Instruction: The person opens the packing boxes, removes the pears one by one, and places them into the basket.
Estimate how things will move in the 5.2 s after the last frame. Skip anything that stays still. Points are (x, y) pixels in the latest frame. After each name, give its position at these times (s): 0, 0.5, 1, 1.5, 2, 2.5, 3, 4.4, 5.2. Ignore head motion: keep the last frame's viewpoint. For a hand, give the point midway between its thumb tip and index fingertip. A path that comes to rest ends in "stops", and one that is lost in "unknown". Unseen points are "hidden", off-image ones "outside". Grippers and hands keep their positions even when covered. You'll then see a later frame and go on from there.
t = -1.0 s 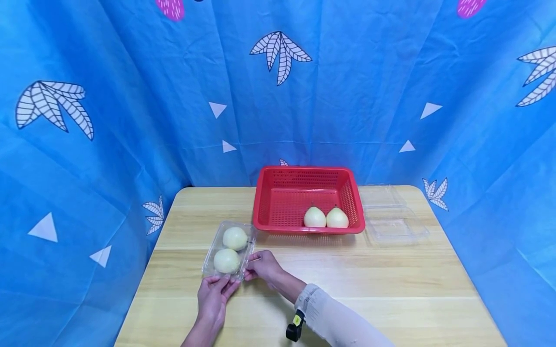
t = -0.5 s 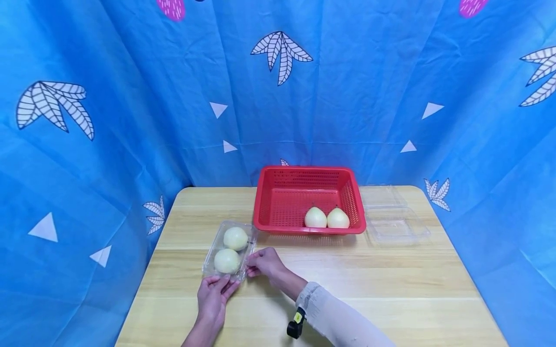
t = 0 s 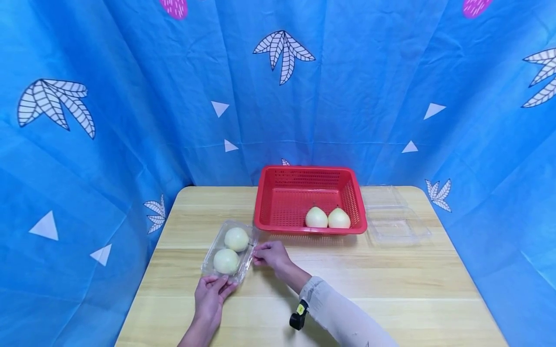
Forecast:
pale yellow pear: (226, 261) (227, 263) (226, 262) (225, 259) (223, 256) (224, 255) (225, 256) (221, 251) (221, 249)
left hand: (218, 277) (216, 279) (215, 278) (214, 277) (211, 274) (215, 277) (221, 280) (240, 265) (238, 264)
right hand: (249, 254) (255, 248) (259, 242) (258, 246) (257, 248) (258, 249) (258, 250) (254, 265) (257, 260)

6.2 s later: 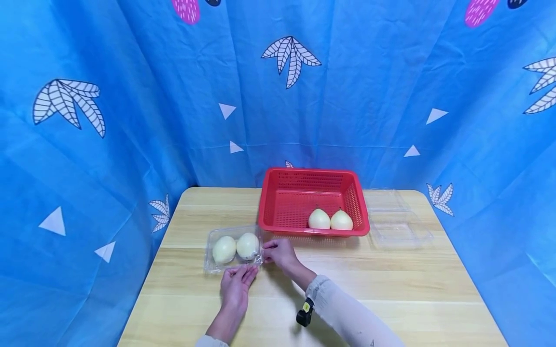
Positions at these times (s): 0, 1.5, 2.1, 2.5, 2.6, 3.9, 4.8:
left hand: (240, 266) (238, 266) (238, 266) (238, 267) (237, 267) (244, 268) (216, 265)

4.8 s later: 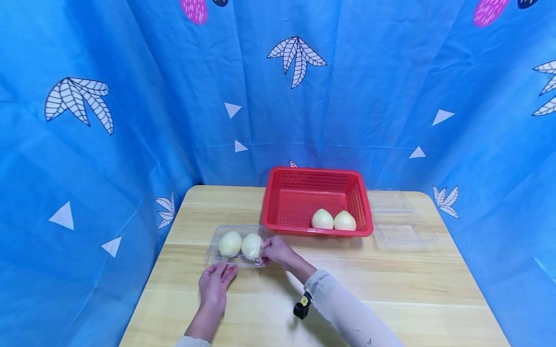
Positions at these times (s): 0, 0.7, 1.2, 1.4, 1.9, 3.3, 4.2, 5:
pale yellow pear: (229, 244) (229, 244) (228, 248) (226, 249) (225, 252) (224, 258) stops
left hand: (219, 263) (208, 252) (208, 251) (206, 256) (206, 260) (207, 265) stops
right hand: (256, 255) (256, 255) (255, 254) (254, 253) (255, 242) (246, 207) (243, 236) (256, 246)

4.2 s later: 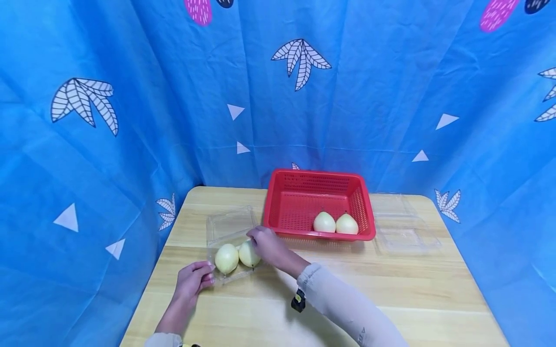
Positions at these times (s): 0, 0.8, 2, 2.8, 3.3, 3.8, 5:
right hand: (245, 238) (258, 247) (257, 247) (246, 247) (241, 254) stops

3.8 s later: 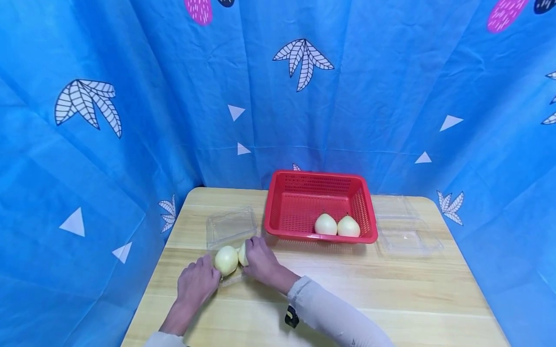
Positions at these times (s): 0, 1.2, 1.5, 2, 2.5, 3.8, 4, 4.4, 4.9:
pale yellow pear: (247, 254) (247, 253) (245, 250) (247, 245) (255, 238) (295, 212) (300, 211) (301, 212) (302, 218)
right hand: (242, 258) (243, 257) (241, 254) (242, 248) (248, 240) (289, 212) (294, 211) (296, 212) (297, 216)

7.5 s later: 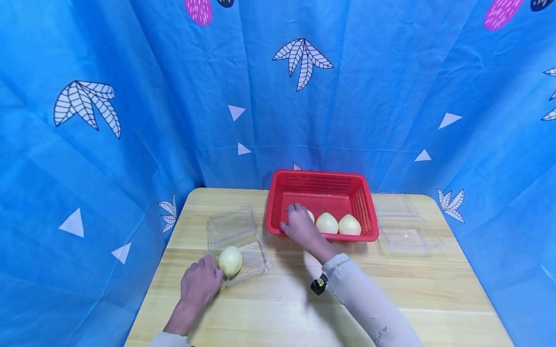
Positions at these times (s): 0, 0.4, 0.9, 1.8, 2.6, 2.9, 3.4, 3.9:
right hand: (280, 219) (265, 223) (250, 229) (226, 258) (223, 263) stops

